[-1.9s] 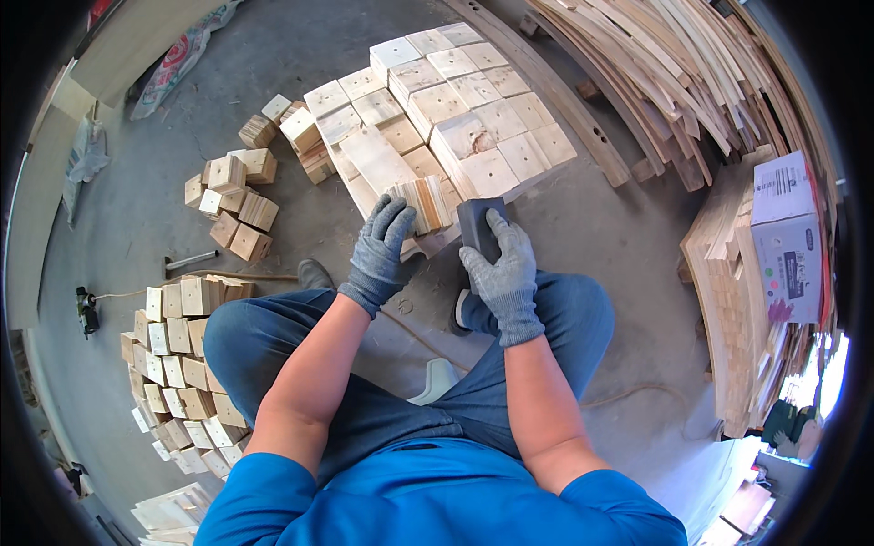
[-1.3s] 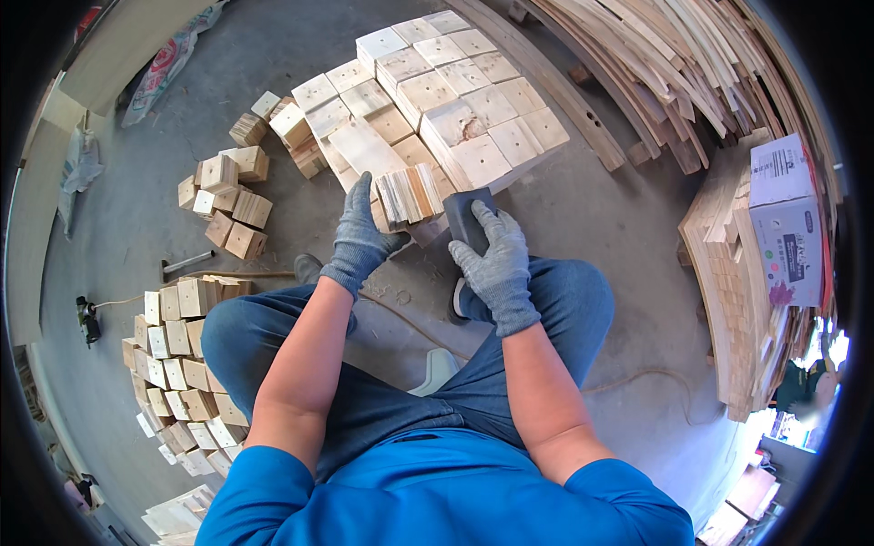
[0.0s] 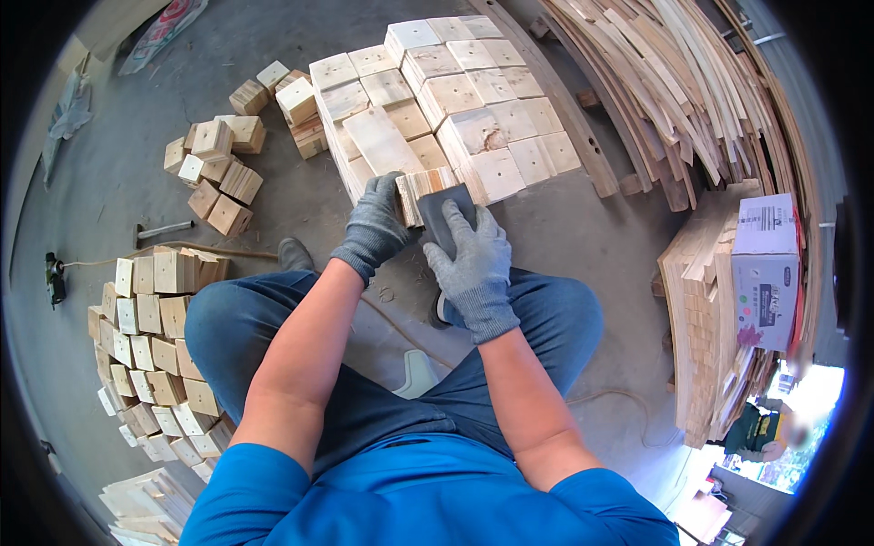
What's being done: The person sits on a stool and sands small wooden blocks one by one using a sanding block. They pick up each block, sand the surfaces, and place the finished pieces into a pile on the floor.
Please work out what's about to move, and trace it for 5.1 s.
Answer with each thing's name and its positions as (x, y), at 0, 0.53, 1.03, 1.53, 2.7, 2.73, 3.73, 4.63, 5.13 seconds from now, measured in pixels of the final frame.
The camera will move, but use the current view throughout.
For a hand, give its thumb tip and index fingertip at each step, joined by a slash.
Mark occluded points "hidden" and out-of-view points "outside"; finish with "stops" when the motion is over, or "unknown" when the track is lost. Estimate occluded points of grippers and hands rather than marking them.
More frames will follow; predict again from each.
dark sanding block: (447, 217) (422, 173) (461, 268) (426, 266) (419, 265) (422, 263) (425, 250) (443, 252) (435, 259)
layered wooden block: (425, 194) (394, 185) (412, 191) (329, 178) (200, 365) (211, 370) (297, 463) (300, 461) (277, 475)
left hand: (420, 226)/(402, 176) (412, 218)/(394, 176) (417, 220)/(394, 175) (354, 213)/(306, 166) (225, 381)/(197, 363) (237, 391)/(207, 372) (307, 469)/(284, 474) (311, 463)/(291, 470) (284, 475)/(265, 478)
right hand: (431, 247)/(450, 202) (408, 207)/(425, 165) (448, 304)/(467, 259) (416, 298)/(430, 252) (420, 295)/(427, 247) (420, 294)/(427, 247) (424, 275)/(431, 231) (439, 273)/(444, 235) (431, 279)/(437, 240)

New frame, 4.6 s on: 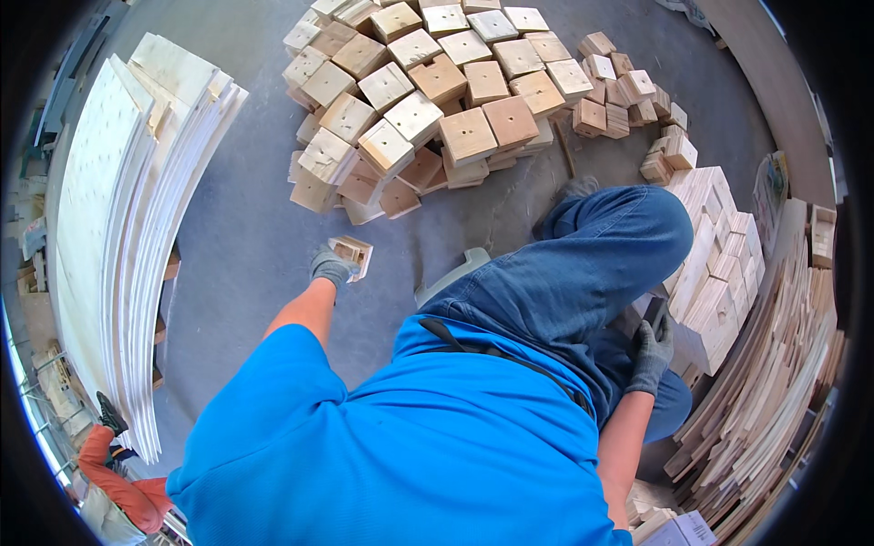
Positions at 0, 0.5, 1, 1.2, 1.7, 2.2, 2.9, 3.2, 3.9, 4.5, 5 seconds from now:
dark sanding block: (655, 317) (653, 314) (653, 317) (654, 318) (655, 322) (662, 332) (667, 333) (668, 329) (667, 319) (673, 310) (694, 314)
layered wooden block: (350, 257) (315, 236) (319, 229) (327, 239) (272, 216) (282, 134) (298, 125) (301, 126) (305, 126) (301, 126) hidden
left hand: (357, 270)/(329, 249) (322, 243)/(301, 222) (324, 238)/(297, 218) (332, 249)/(305, 228) (281, 217)/(261, 215) (291, 139)/(272, 129) (300, 140)/(287, 114) (299, 117)/(291, 115) (297, 137)/(302, 125) (294, 142)/(283, 129) (307, 121)/(294, 104)
right hand: (643, 321)/(663, 311) (642, 318)/(662, 308) (642, 322)/(663, 311) (642, 324)/(663, 312) (645, 326)/(664, 315) (650, 337)/(672, 326) (655, 338)/(677, 328) (654, 334)/(676, 321) (653, 320)/(673, 310) (660, 316)/(683, 307) (681, 320)/(703, 315)

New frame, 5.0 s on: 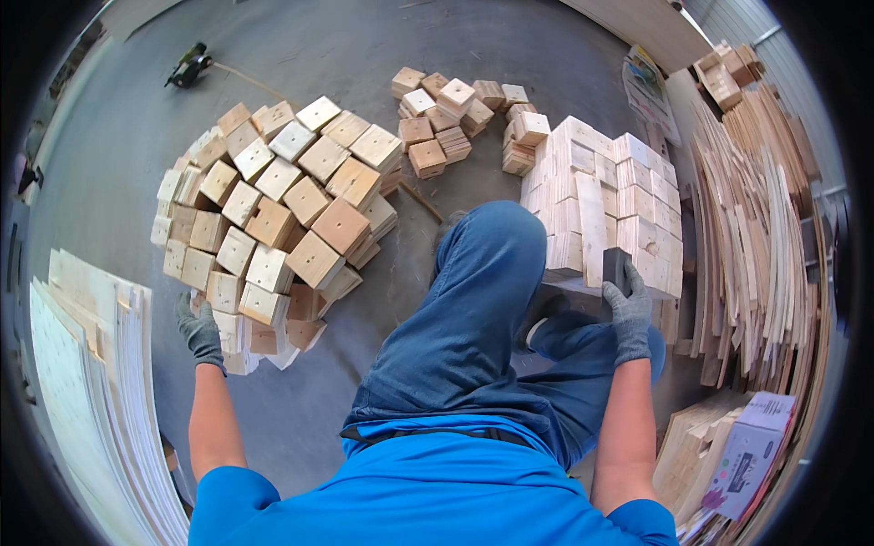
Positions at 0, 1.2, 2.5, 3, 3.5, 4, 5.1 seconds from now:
dark sanding block: (616, 272) (628, 266) (627, 267) (641, 265) (650, 270) (609, 242) (566, 326)
layered wooden block: (456, 97) (456, 97) (521, 138) (589, 196) (600, 188) (617, 136) (593, 119)
left hand: (202, 303)/(186, 292) (441, 111)/(421, 71) (510, 121)/(501, 113) (574, 192)/(570, 187) (589, 191)/(582, 181) (602, 138)/(599, 139) (602, 156)/(595, 137)
right hand: (605, 287)/(627, 264) (618, 283)/(640, 259) (615, 291)/(640, 260) (628, 281)/(653, 262) (635, 282)/(660, 267) (605, 258)/(613, 242) (556, 330)/(570, 311)

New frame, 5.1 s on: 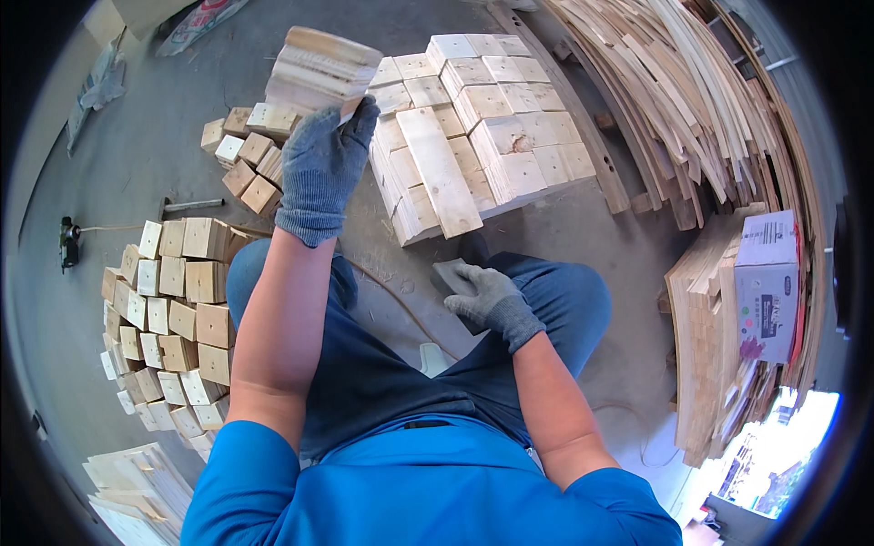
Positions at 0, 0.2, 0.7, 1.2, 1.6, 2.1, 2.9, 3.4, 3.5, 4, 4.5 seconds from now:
dark sanding block: (460, 289) (463, 279) (501, 253) (511, 250) (507, 247) (474, 188) (472, 185) (476, 193) (478, 208) (474, 130) (475, 178)
layered wooden block: (322, 78) (340, 87) (427, 156) (445, 180) (454, 178) (447, 180) (451, 180) stops
left hand: (351, 113)/(346, 89) (354, 123)/(352, 98) (427, 199)/(394, 150) (434, 214)/(418, 165) (443, 219)/(410, 151) (453, 212)/(430, 168) stops
right hand: (447, 303)/(459, 268) (451, 292)/(466, 253) (496, 262)/(513, 227) (508, 256)/(524, 230) (497, 255)/(522, 226) (464, 210)/(482, 170) (461, 206)/(479, 167) (463, 214)/(484, 174) (464, 231)/(487, 191) (460, 145)/(481, 117) (463, 196)/(482, 158)

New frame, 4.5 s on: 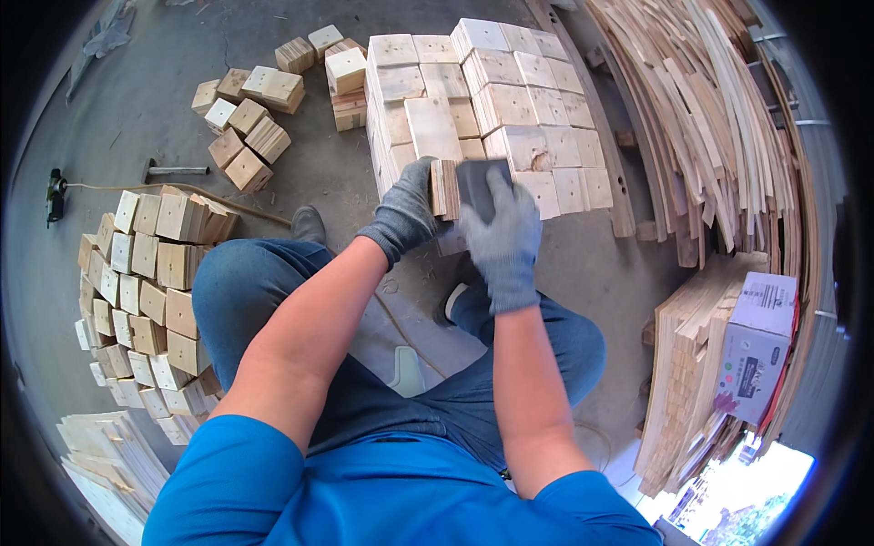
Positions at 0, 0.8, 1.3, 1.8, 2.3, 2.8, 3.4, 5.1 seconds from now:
dark sanding block: (483, 192) (477, 199) (462, 191) (470, 140) (481, 241) (484, 137) (493, 157) (510, 278)
left hand: (453, 222)/(438, 165) (454, 219)/(438, 164) (451, 214)/(433, 162) (463, 222)/(443, 164) (455, 217)/(440, 164) (452, 218)/(438, 165) (451, 220)/(437, 162) (449, 217)/(424, 152)
right hand: (466, 210)/(495, 170) (457, 217)/(487, 177) (442, 213)/(472, 168) (453, 158)/(484, 124) (458, 261)/(492, 221) (465, 157)/(494, 123) (476, 176)/(506, 142) (498, 286)/(530, 255)

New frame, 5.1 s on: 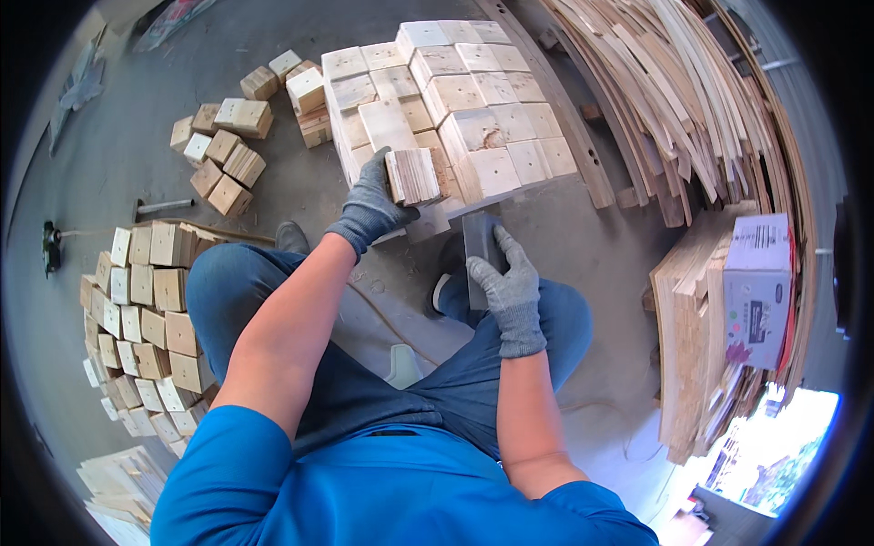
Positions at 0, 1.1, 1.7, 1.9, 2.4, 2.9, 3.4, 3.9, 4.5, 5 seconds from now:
dark sanding block: (482, 255) (486, 240) (479, 240) (473, 239) (453, 161) (465, 237) (456, 136) (460, 217) (462, 209) (461, 141)
layered wooden block: (417, 176) (427, 173) (427, 191) (430, 191) (429, 193) (447, 191) stops
left hand: (418, 209)/(387, 153) (411, 205)/(414, 155) (405, 231)/(385, 159) (417, 233)/(388, 157) (425, 228)/(406, 168) (431, 225)/(410, 166) (441, 227)/(417, 166) (433, 223)/(412, 166) stops
right hand: (470, 263)/(499, 231) (471, 250)/(502, 224) (464, 249)/(497, 222) (455, 256)/(490, 223) (439, 182)/(464, 148) (445, 258)/(472, 218) (441, 153)/(465, 125) (442, 240)/(470, 200) (444, 231)/(471, 192) (449, 159)/(480, 132)

